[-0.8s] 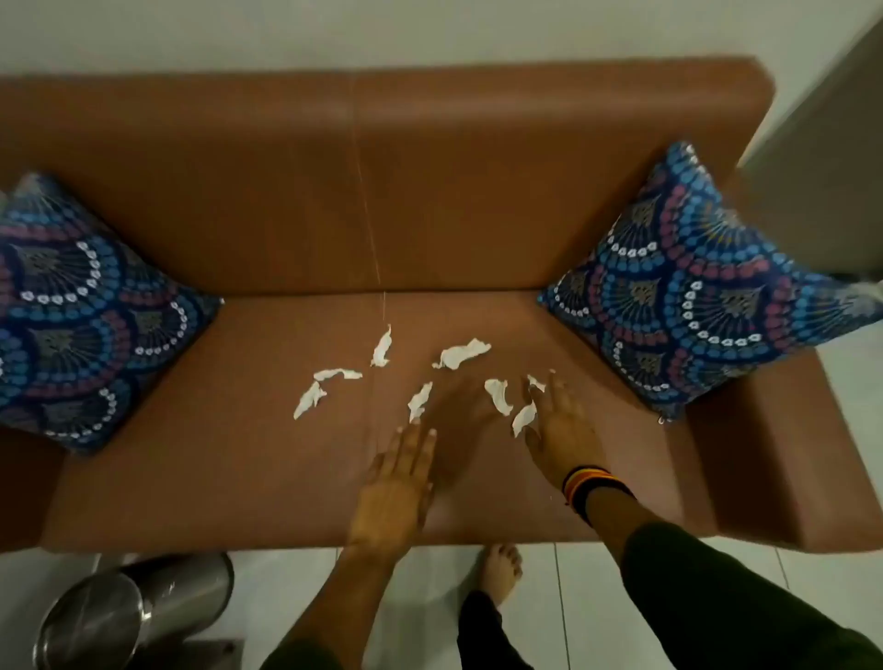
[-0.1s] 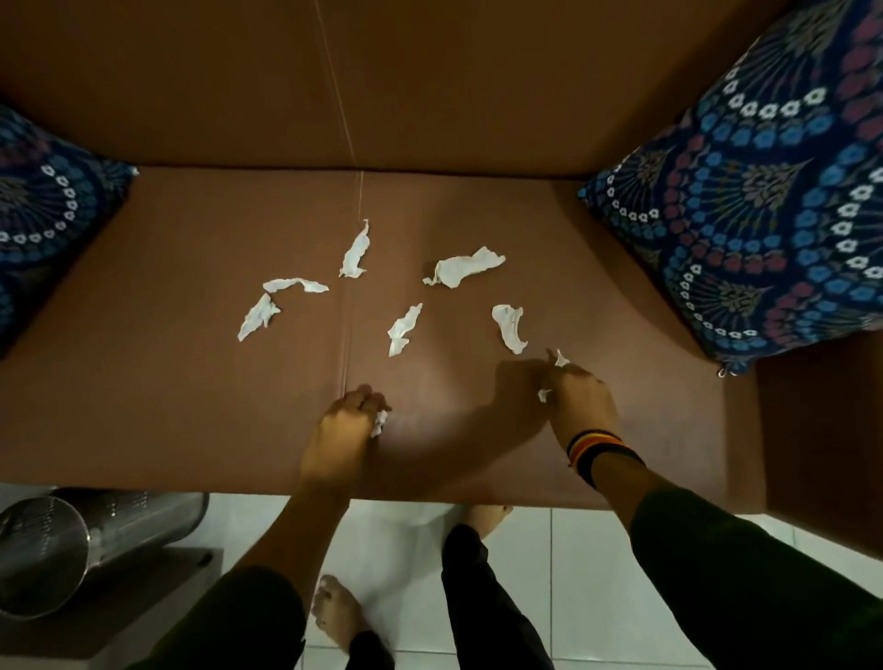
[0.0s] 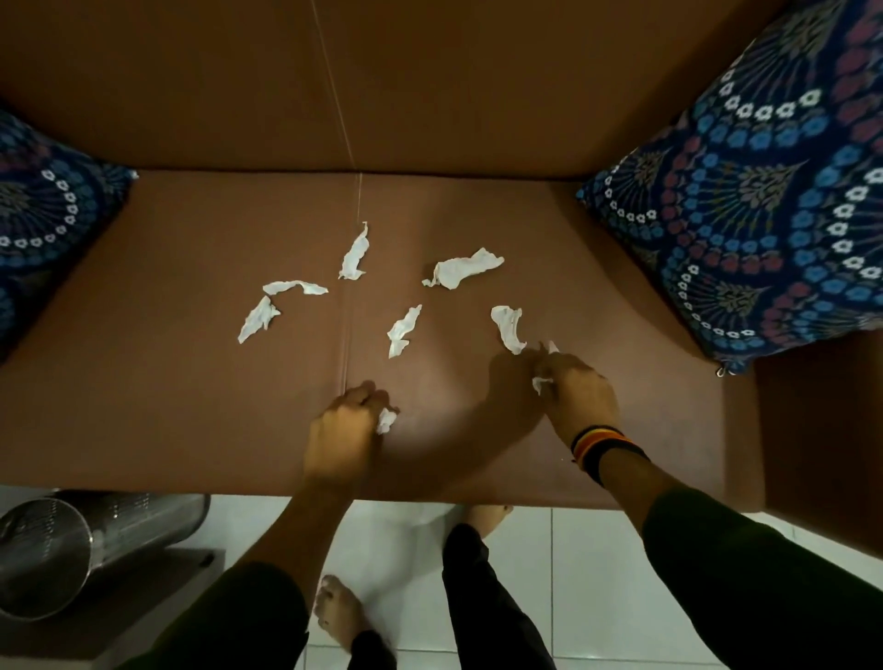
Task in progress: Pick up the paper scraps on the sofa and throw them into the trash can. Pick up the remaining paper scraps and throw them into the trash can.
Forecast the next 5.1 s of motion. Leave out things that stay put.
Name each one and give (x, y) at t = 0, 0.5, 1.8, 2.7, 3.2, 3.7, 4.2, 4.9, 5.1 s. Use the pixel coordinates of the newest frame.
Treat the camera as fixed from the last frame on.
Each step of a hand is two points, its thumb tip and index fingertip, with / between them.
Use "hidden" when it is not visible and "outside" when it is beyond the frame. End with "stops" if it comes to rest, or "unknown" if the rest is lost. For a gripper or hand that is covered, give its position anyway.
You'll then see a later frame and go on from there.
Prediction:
white paper scrap: (258, 319) (258, 319) (258, 319) (258, 319) (278, 309) (303, 315) (301, 312) (53, 529) outside
white paper scrap: (355, 254) (355, 254) (355, 254) (355, 254) (352, 247) (408, 280) (413, 289) (2, 534) outside
large white paper scrap: (465, 268) (465, 268) (465, 268) (465, 268) (465, 268) (476, 263) (463, 268) (55, 466) (27, 512)
white paper scrap: (403, 330) (414, 314) hidden hidden hidden hidden hidden hidden hidden
white paper scrap: (539, 384) (502, 348) hidden hidden hidden hidden hidden hidden hidden
white paper scrap: (386, 420) (428, 348) hidden hidden hidden hidden hidden hidden hidden
left hand: (378, 429)/(384, 409) (409, 344)/(415, 344) outside (100, 443)/(77, 398) (264, 319)/(260, 287) (283, 316)/(297, 300) (293, 304)/(288, 309) outside outside
right hand: (550, 376)/(544, 365) (503, 342)/(501, 324) (8, 554)/(8, 550) (184, 420)/(156, 357) (340, 286)/(334, 238) (410, 275)/(400, 253) (416, 296)/(417, 300) (6, 532)/(0, 534) outside

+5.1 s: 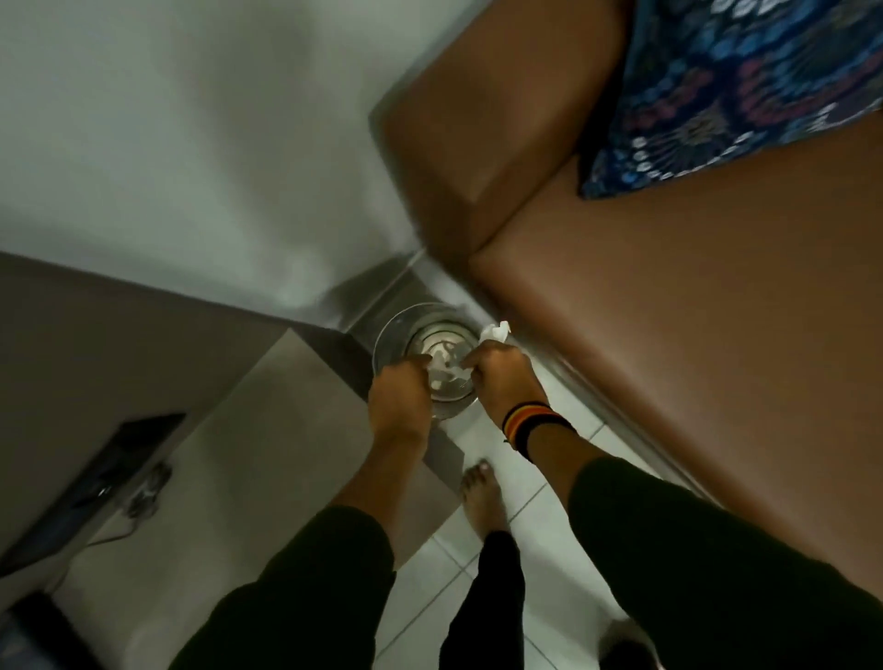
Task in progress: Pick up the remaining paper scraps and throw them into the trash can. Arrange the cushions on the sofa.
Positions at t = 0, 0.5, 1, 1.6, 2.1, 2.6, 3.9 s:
blue patterned cushion: (731, 83) (731, 83) (731, 83) outside outside outside outside
left hand: (420, 365)/(418, 367) (442, 381)/(431, 333) (773, 109)/(687, 55) outside outside outside outside
right hand: (479, 366)/(468, 363) (498, 377)/(480, 331) (852, 120)/outside outside outside outside outside

